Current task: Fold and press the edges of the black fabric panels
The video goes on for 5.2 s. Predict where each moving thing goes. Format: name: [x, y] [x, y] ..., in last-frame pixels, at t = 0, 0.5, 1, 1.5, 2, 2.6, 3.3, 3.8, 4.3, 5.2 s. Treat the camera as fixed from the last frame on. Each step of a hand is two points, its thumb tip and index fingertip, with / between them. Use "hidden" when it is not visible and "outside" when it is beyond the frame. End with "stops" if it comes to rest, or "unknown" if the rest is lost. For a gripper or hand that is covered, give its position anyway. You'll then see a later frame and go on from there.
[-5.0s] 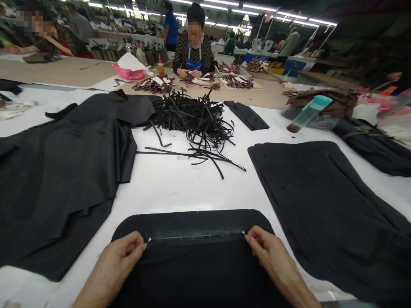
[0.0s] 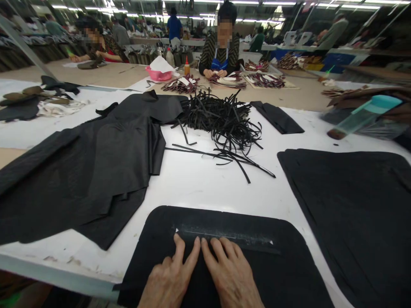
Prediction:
right hand: [210, 258]/[202, 240] [241, 268]/[232, 249] [263, 272]/[245, 252] [282, 260]/[267, 249] [283, 260]/[268, 249] [285, 258]/[269, 246] [285, 276]/[264, 247] [305, 276]/[283, 251] [275, 274]/[254, 249] unknown

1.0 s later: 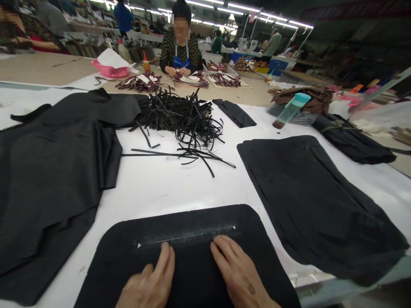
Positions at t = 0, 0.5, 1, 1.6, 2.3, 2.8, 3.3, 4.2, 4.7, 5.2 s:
narrow black strip: outside outside outside outside outside outside outside outside outside [129, 307]
left hand: [146, 277]/[172, 252] [162, 262]/[180, 249] [172, 260]/[193, 243] [176, 260]/[204, 240] [187, 251]/[217, 237] [186, 251]/[218, 237] [186, 253]/[212, 236] [142, 276]/[163, 248] [108, 283]/[136, 257] [111, 273]/[131, 252]
right hand: [226, 258]/[209, 245] [241, 241]/[229, 235] [242, 241]/[230, 235] [242, 239]/[231, 232] [245, 255]/[227, 234] [258, 249]/[242, 233] [235, 256]/[217, 240] unknown

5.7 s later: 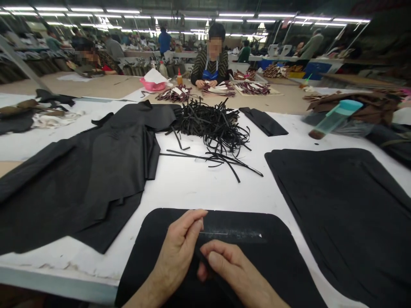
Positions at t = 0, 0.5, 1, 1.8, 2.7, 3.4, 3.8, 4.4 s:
narrow black strip: [209, 267] [213, 260] [223, 246] [216, 225] stops
left hand: [202, 221]/[210, 215] [206, 263]/[211, 263] [188, 247]/[188, 261] [170, 223]/[171, 228] [168, 225]/[169, 229] [165, 239]/[184, 226] [168, 242]/[193, 230] [178, 243]/[196, 231]
right hand: [207, 257]/[200, 267] [219, 280]/[213, 262] [257, 252]/[265, 270] [262, 229]/[267, 242] [261, 227]/[268, 240] [263, 228]/[270, 240] [266, 229]/[269, 239] [266, 230]/[268, 239]

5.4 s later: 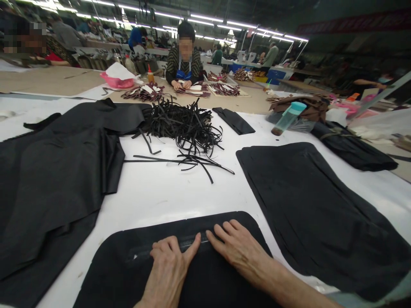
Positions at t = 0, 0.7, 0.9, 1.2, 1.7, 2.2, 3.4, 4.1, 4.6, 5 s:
narrow black strip: [184, 240] [183, 238] [181, 238] [186, 237] [190, 236] [186, 238] [184, 229] [185, 225] [184, 239] [184, 239]
left hand: [167, 254]/[200, 234] [157, 266]/[182, 240] [159, 263]/[182, 238] [164, 260]/[187, 235] [115, 279]/[142, 251] [96, 276]/[123, 250] [183, 293]/[197, 272] [203, 257]/[214, 249] [205, 255]/[210, 257] [144, 259]/[153, 261]
right hand: [223, 246]/[206, 235] [235, 246]/[220, 235] [233, 252]/[212, 232] [236, 249]/[213, 233] [249, 245]/[228, 232] [244, 242]/[229, 231] [207, 215]/[202, 222] [206, 220]/[204, 227] [224, 251]/[210, 242] [224, 248]/[216, 256]

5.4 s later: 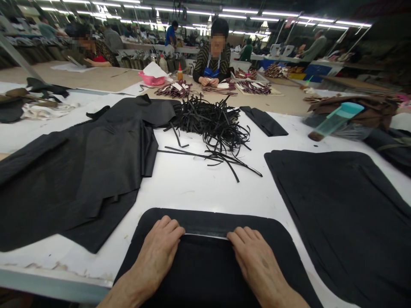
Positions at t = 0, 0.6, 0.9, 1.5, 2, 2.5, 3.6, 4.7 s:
left hand: [175, 235]/[183, 241] [197, 241]/[202, 245] [196, 245]/[204, 244] [197, 259]/[204, 241] [207, 261]/[222, 242] [227, 264]/[238, 246] [229, 259]/[242, 243] [169, 238]/[177, 242]
right hand: [239, 245]/[230, 248] [217, 244]/[212, 246] [219, 248]/[213, 245] [228, 253]/[220, 247] [255, 256]/[244, 248] [265, 260]/[253, 250] [279, 264]/[259, 246] [191, 244]/[185, 247]

